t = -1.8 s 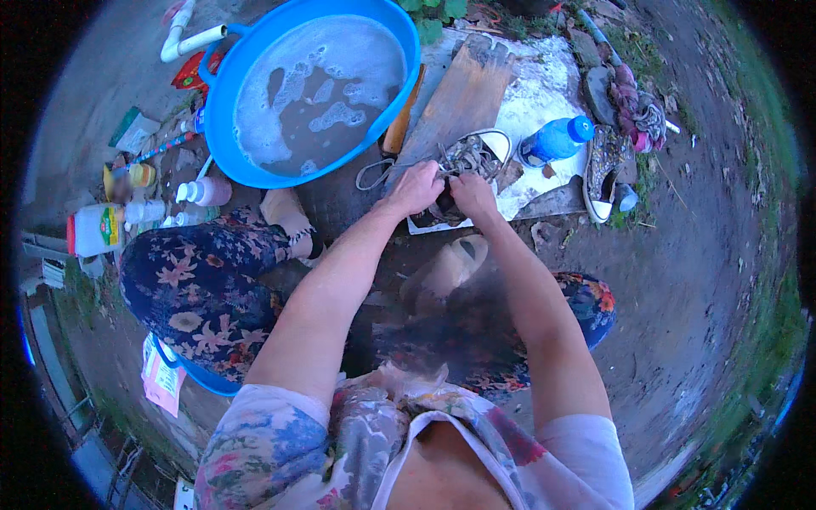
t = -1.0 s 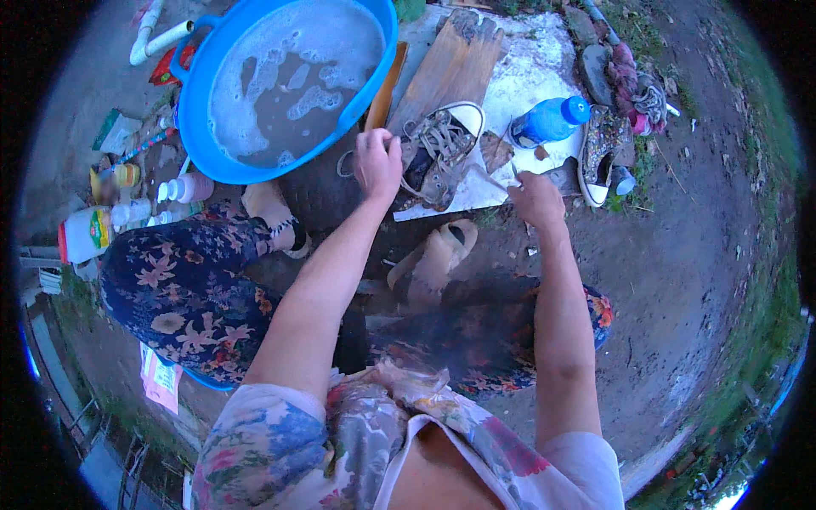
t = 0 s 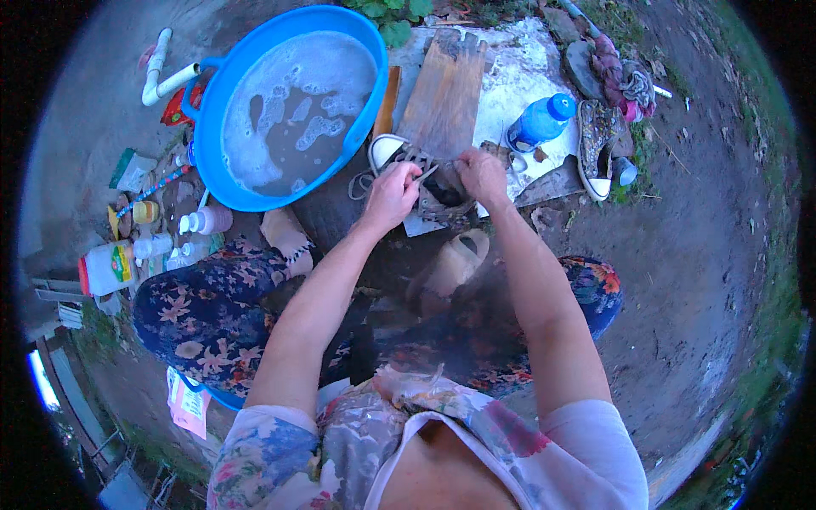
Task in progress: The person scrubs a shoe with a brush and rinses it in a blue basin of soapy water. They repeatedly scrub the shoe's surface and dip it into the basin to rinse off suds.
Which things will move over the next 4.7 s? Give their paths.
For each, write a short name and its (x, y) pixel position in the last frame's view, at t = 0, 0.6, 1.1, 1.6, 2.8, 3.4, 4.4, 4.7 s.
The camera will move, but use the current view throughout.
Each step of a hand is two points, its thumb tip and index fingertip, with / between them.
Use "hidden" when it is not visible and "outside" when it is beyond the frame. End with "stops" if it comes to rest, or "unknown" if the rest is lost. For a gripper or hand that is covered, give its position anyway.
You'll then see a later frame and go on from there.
patterned canvas sneaker with white toe cap: (423, 176) (430, 170) (444, 163) (441, 162) (443, 156) (430, 159) (434, 152) (436, 149)
grey shoelace: (421, 172) (437, 152) (443, 157) (426, 164) (422, 150) (425, 154) (423, 140) (423, 145)
left hand: (413, 184)/(414, 178) (438, 169)/(433, 168) (443, 172)/(444, 158) (399, 163)/(401, 158) (460, 161)/(458, 154) (444, 174)/(437, 179) (445, 164)/(439, 170) (443, 164)/(441, 173)
right hand: (458, 165)/(460, 161) (462, 159)/(467, 157) (477, 158)/(480, 160) (475, 166)/(474, 157) (484, 167)/(480, 168) (458, 164)/(466, 169) (439, 144)/(453, 150) (444, 143)/(455, 151)

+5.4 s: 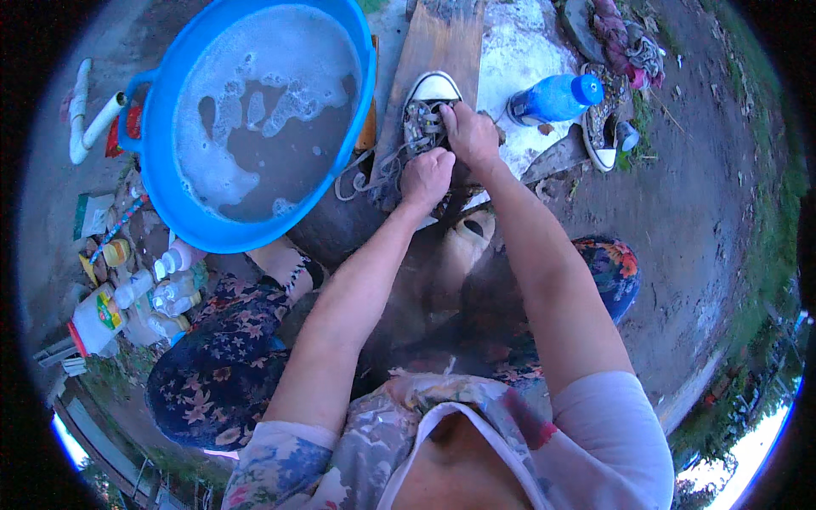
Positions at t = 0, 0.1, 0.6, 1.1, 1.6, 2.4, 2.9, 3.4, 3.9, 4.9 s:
patterned canvas sneaker with white toe cap: (431, 131) (428, 130) (434, 133) (438, 133) (433, 132) (438, 134) (431, 130) (431, 132) (450, 143) (447, 141)
grey shoelace: (414, 134) (413, 134) (422, 130) (429, 130) (431, 129) (416, 176) (402, 141) (403, 155) (458, 130) (437, 124)
left hand: (447, 152)/(445, 163) (443, 153)/(442, 166) (445, 148)/(450, 161) (452, 150)/(444, 162) (462, 147)/(458, 155) (388, 186)/(377, 186) (426, 163)/(415, 152) (427, 179)/(413, 179) (401, 123)/(393, 124) (423, 136)/(415, 135)
right hand: (443, 109)/(456, 119) (443, 107)/(456, 119) (456, 170)/(470, 153) (463, 153)/(468, 152) (476, 125)/(473, 138) (486, 120)/(489, 126) (424, 150)/(424, 150) (452, 137)/(446, 130) (503, 158)/(500, 152) (446, 146)/(449, 130)

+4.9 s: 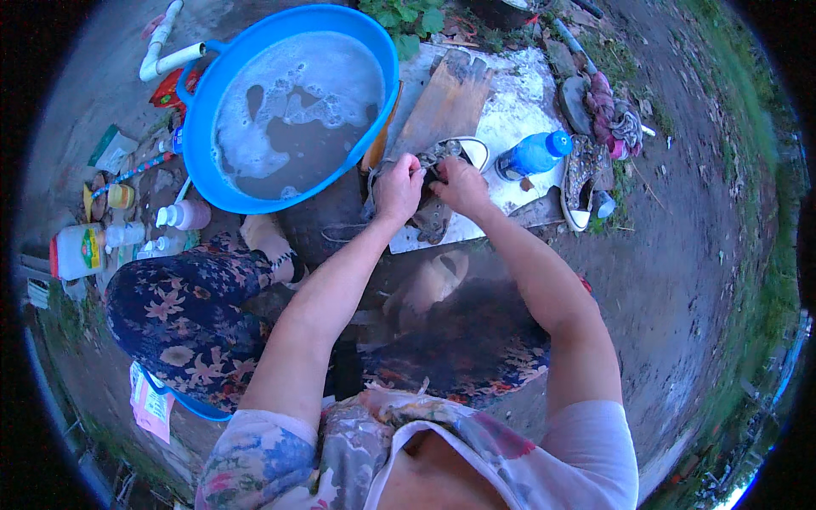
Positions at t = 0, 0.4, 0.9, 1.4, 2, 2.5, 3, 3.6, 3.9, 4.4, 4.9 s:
patterned canvas sneaker with white toe cap: (439, 178) (435, 178) (439, 183) (440, 183) (437, 184) (437, 188) (440, 190) (434, 187) (423, 194) (428, 189) (429, 193)
grey shoelace: (433, 163) (472, 206) (432, 165) (464, 200) (442, 169) (441, 167) (446, 170) (436, 167) (451, 162) (434, 157) (449, 158)
left hand: (420, 169)/(413, 167) (411, 169)/(404, 167) (416, 177)/(416, 171) (409, 174)/(402, 169) (417, 182)/(413, 176) (442, 176)/(434, 169) (446, 179)/(439, 176) (427, 150)/(431, 149) (438, 199)/(437, 190) (399, 115)/(409, 120) (432, 176)/(433, 176)
right hand: (437, 182)/(442, 170) (510, 232)/(516, 238) (429, 177)/(438, 180) (509, 214)/(512, 209) (449, 171)/(453, 173) (449, 165)/(445, 157) (456, 171)/(450, 158) (440, 182)/(442, 178) (449, 129)/(445, 134) (440, 190)/(440, 185) (457, 126)/(455, 125)

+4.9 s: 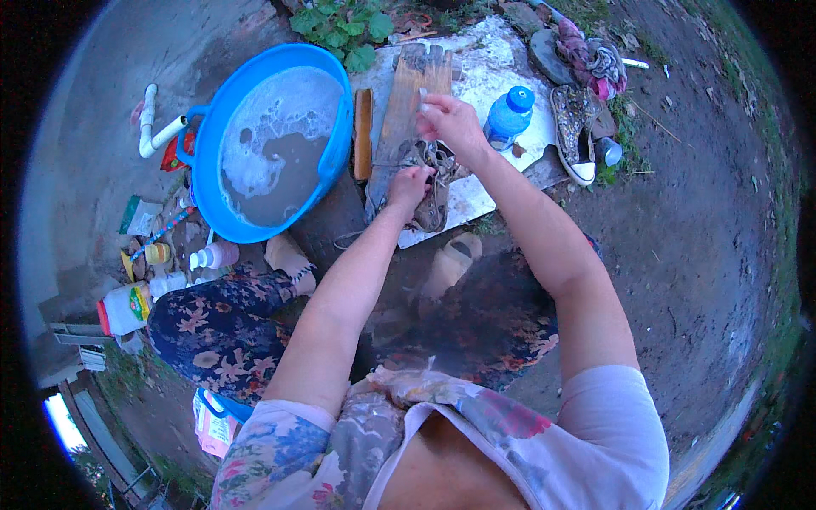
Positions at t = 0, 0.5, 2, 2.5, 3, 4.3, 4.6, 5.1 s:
grey shoelace: (425, 147) (423, 141) (420, 145) (423, 158) (425, 169) (406, 156) (421, 173) (439, 169)
left hand: (423, 168)/(426, 168) (423, 158)/(431, 166) (400, 168)/(396, 157) (408, 175)/(409, 168) (396, 156)/(397, 149) (396, 170)/(397, 164) (397, 165)/(393, 162) (394, 168)/(389, 156)
right hand: (420, 115)/(422, 114) (427, 189)/(445, 190) (437, 172)/(439, 164) (434, 193)/(450, 188) (466, 205)/(456, 203) (411, 179)/(418, 177) (435, 212)/(437, 209) (470, 176)/(469, 169)

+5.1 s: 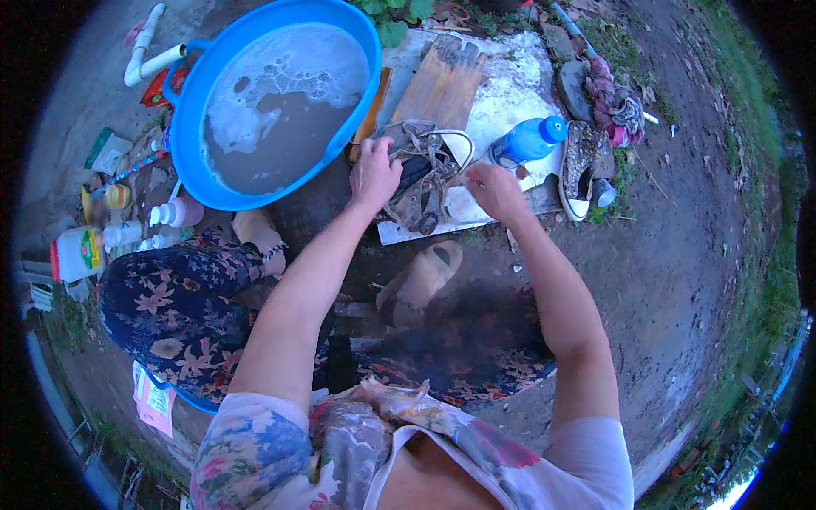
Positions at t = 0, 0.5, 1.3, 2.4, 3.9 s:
grey shoelace: (440, 172) (426, 141) (432, 152) (438, 146) (437, 144)
left hand: (394, 160)/(391, 146) (424, 198)/(426, 190) (427, 163)/(423, 161) (436, 167)/(423, 166) (420, 199)/(420, 187)
right hand: (470, 186)/(470, 179) (440, 147)/(440, 145) (441, 154)/(436, 149) (444, 155)/(441, 151) (457, 78)/(444, 102)

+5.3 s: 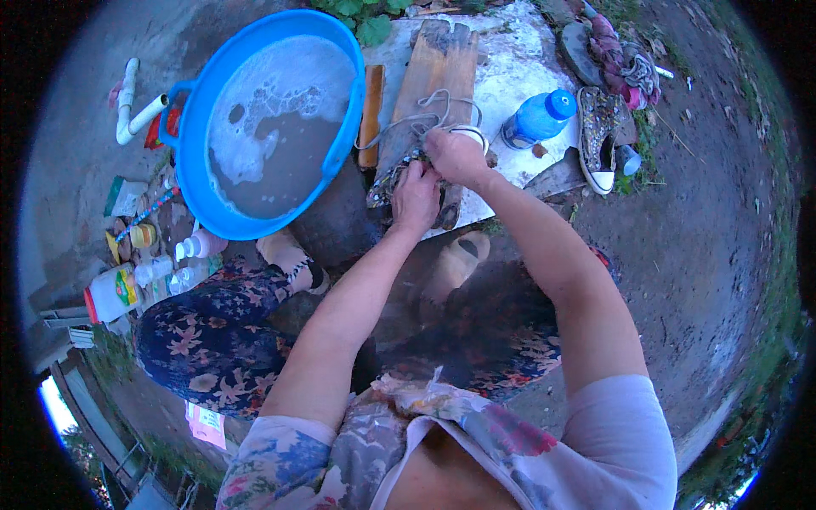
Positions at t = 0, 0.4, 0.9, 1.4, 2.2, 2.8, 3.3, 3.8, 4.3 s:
grey shoelace: (431, 121) (423, 130) (442, 119) (449, 151) (450, 145) (483, 177) (428, 139) (466, 176) (439, 117)
left hand: (433, 185)/(435, 175) (444, 202)/(446, 196) (438, 170)/(439, 164) (414, 142)/(408, 139) (410, 159)/(405, 158) (410, 158)/(404, 159) (413, 157)/(408, 158) (412, 153)/(406, 152) (428, 167)/(428, 159)
right hand: (429, 150)/(434, 146) (417, 69)/(414, 82) (454, 166)/(465, 165) (496, 193)/(493, 187) (560, 204)/(562, 199) (557, 223)/(560, 217) (430, 161)/(444, 161) (549, 222)/(559, 215) (449, 161)/(458, 156)

